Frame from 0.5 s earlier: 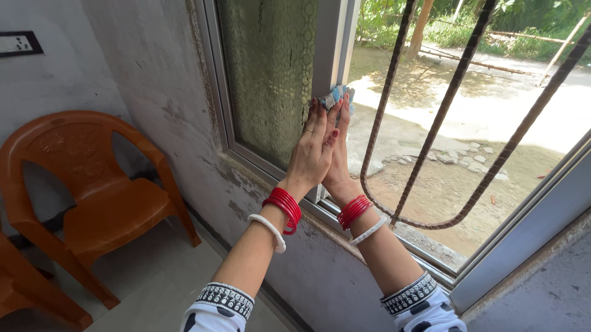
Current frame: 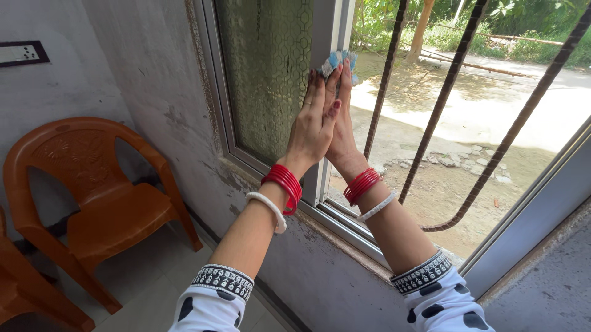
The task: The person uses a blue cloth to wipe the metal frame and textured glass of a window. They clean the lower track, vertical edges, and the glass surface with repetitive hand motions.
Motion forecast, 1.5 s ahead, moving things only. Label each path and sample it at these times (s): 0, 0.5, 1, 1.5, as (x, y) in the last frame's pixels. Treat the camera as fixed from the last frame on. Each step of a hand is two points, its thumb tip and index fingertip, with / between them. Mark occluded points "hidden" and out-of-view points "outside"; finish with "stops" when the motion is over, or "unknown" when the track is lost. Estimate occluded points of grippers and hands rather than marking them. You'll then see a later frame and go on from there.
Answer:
blue cloth: (339, 64) (336, 8) (336, 4) (334, 1)
left hand: (337, 100)/(323, 69) (349, 45)/(335, 10) (347, 40)/(324, 8) (354, 35)/outside
right hand: (303, 107)/(329, 66) (306, 59)/(335, 13) (305, 54)/outside (309, 52)/outside

